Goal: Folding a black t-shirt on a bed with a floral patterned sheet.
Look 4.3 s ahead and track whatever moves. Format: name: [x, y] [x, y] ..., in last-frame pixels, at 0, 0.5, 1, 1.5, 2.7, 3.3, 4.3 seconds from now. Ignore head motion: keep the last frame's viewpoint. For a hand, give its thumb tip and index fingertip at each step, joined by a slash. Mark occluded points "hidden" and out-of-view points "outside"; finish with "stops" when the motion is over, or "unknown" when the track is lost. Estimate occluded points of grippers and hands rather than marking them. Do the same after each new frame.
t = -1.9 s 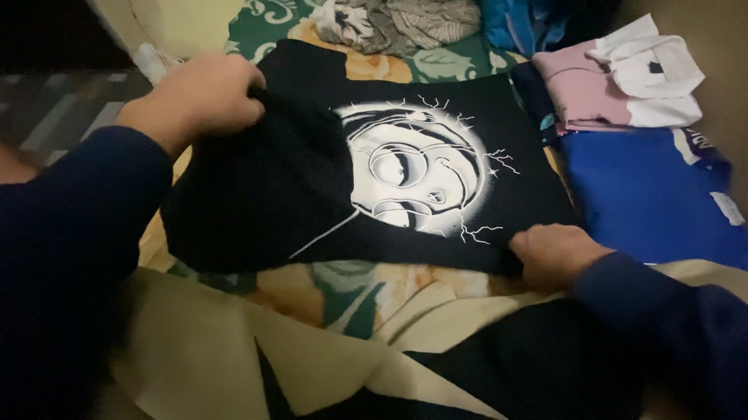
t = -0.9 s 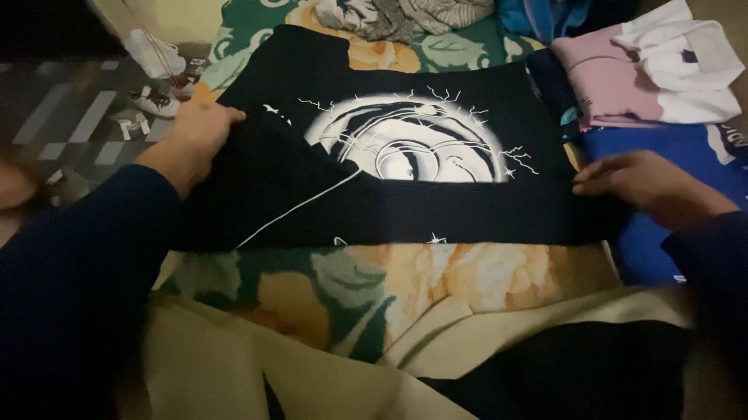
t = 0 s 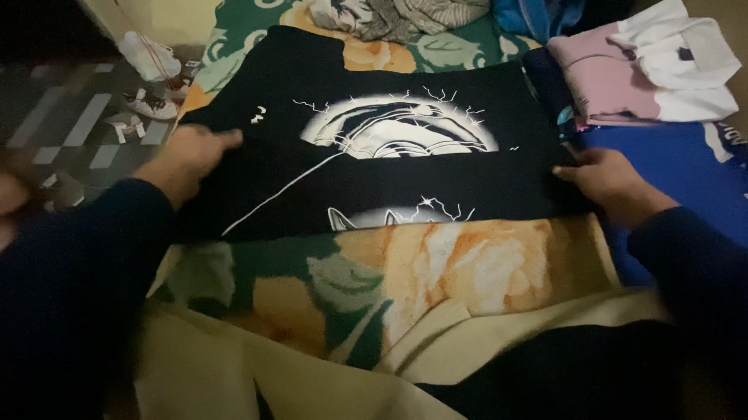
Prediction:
black t-shirt with white graphic print: [380, 146] [381, 145] [376, 148] [378, 146] [373, 149] [384, 162] [381, 198]
left hand: [231, 132]/[213, 128] [211, 124]/[205, 122] [181, 199]/[177, 198] [172, 184]/[169, 184] [169, 197]/[169, 201] [145, 190]/[142, 187] [303, 229]/[300, 226]
right hand: [556, 170]/[573, 164] [558, 176]/[574, 157] [556, 183]/[575, 169] [573, 179]/[576, 169] [563, 187]/[556, 201] [597, 190]/[593, 191] [472, 223]/[463, 229]

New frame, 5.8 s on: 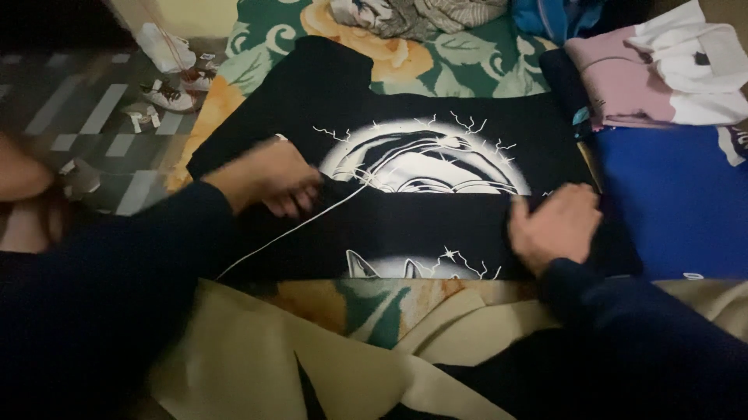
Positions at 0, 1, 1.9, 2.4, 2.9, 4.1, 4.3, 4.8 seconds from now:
left hand: [314, 170]/[310, 188] [290, 137]/[266, 128] [279, 155]/[272, 137] [281, 140]/[261, 134] [265, 176]/[242, 171] [181, 243]/[166, 240] [172, 231]/[153, 234] [274, 238]/[266, 214]
right hand: [517, 198]/[569, 183] [319, 164]/[320, 168] [341, 147]/[361, 141] [358, 124]/[380, 125] [360, 153]/[380, 157] [328, 259]/[327, 212] [376, 263]/[373, 215] [532, 196]/[576, 178]

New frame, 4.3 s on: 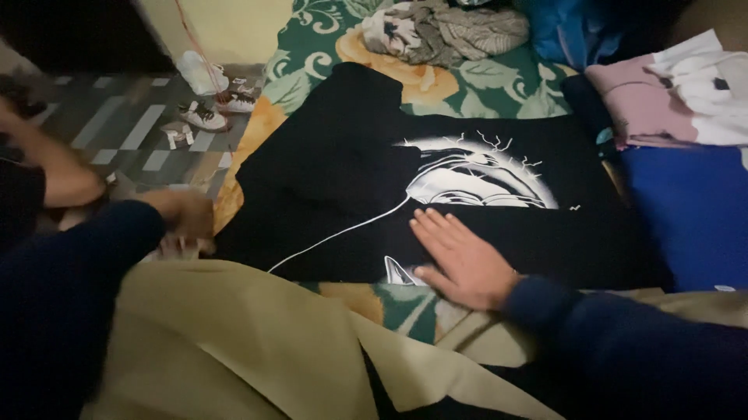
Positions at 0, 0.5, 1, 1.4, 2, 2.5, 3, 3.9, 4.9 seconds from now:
left hand: [221, 238]/[202, 240] [314, 246]/[305, 224] [324, 194]/[314, 191] [324, 202]/[314, 200] [331, 206]/[321, 201] [337, 194]/[336, 173] [329, 195]/[326, 186] [335, 228]/[327, 215] [327, 172]/[341, 118]
right hand: [412, 271]/[408, 226] [558, 213]/[601, 196] [459, 208]/[479, 180] [357, 138]/[368, 135] [359, 123]/[360, 118] [382, 143]/[390, 137] [379, 140]/[381, 130] [355, 189]/[349, 155] [350, 161]/[349, 156]

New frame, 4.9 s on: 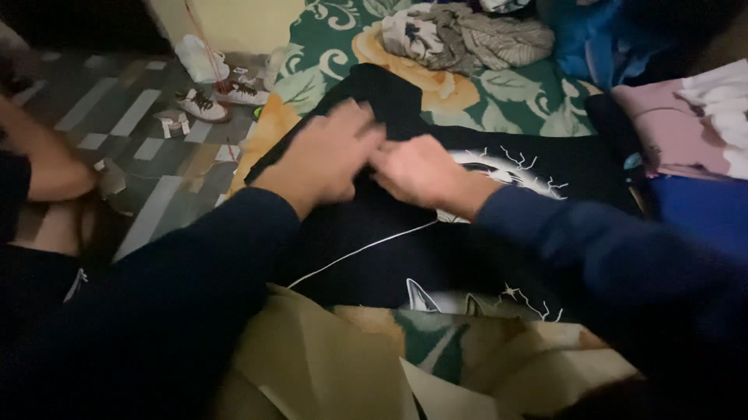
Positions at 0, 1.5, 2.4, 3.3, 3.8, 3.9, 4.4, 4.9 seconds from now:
left hand: [352, 180]/[372, 123] [318, 205]/[304, 195] [305, 209]/[293, 201] [290, 236]/[311, 222] [320, 253]/[320, 219] [300, 260]/[322, 236] [254, 220]/[275, 213] [286, 229]/[300, 203]
right hand: [379, 172]/[376, 164] [418, 223]/[430, 233] [423, 220]/[422, 233] [412, 249]/[412, 245] [411, 262]/[419, 251] [409, 260]/[416, 245] [414, 267]/[426, 248] [415, 239]/[429, 246]

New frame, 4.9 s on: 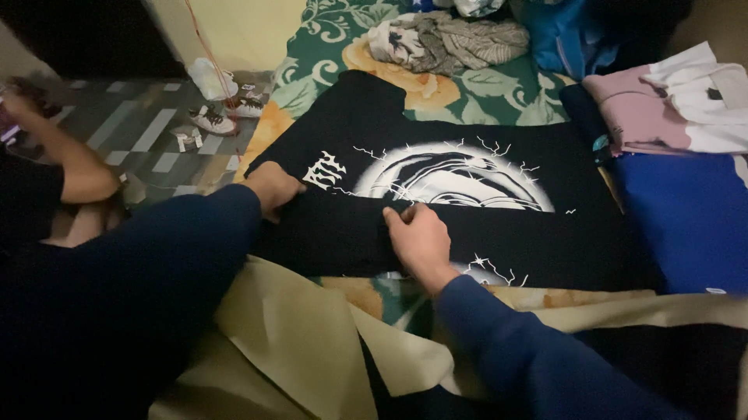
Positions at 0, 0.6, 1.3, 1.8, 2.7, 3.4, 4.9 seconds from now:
black t-shirt with white graphic print: [432, 201] [432, 201] [432, 201] [432, 201] [432, 201] [432, 201] [412, 211]
left hand: [280, 218]/[293, 196] [327, 180]/[321, 181] [327, 245]/[315, 196] [336, 250]/[305, 203] [346, 241]/[326, 198] [400, 178]/[387, 153] [317, 42]/[321, 34]
right hand: [386, 214]/[402, 222] [388, 199]/[390, 195] [335, 246]/[362, 198] [351, 252]/[375, 209] [425, 242]/[447, 211] [422, 177]/[433, 154] [524, 136]/[531, 126]

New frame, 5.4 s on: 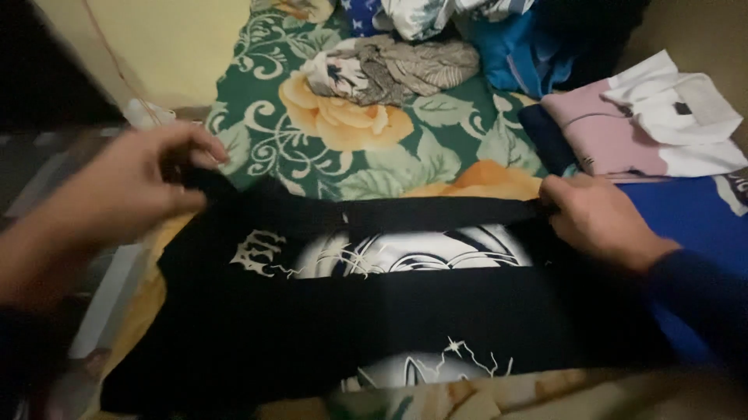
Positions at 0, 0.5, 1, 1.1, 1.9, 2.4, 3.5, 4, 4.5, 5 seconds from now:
black t-shirt with white graphic print: [383, 280] [399, 303] [383, 297] [382, 295] [384, 303] [384, 290] [366, 304] stops
left hand: [201, 204]/[224, 168] [212, 344]/[241, 323] [218, 342]/[223, 334] [193, 345]/[204, 332] [128, 232]/[139, 237] [157, 234]/[159, 229] [151, 236]/[157, 233] [147, 237]/[152, 233] [156, 231]/[164, 234] [155, 230]/[164, 225]
right hand: [555, 218]/[547, 201] [445, 296]/[441, 281] [263, 270]/[283, 260] [299, 264]/[314, 259] [350, 351]/[344, 323] [243, 344]/[245, 344] [287, 315]/[266, 308] [271, 348]/[252, 348] [278, 353]/[262, 349] [298, 327]/[280, 318]

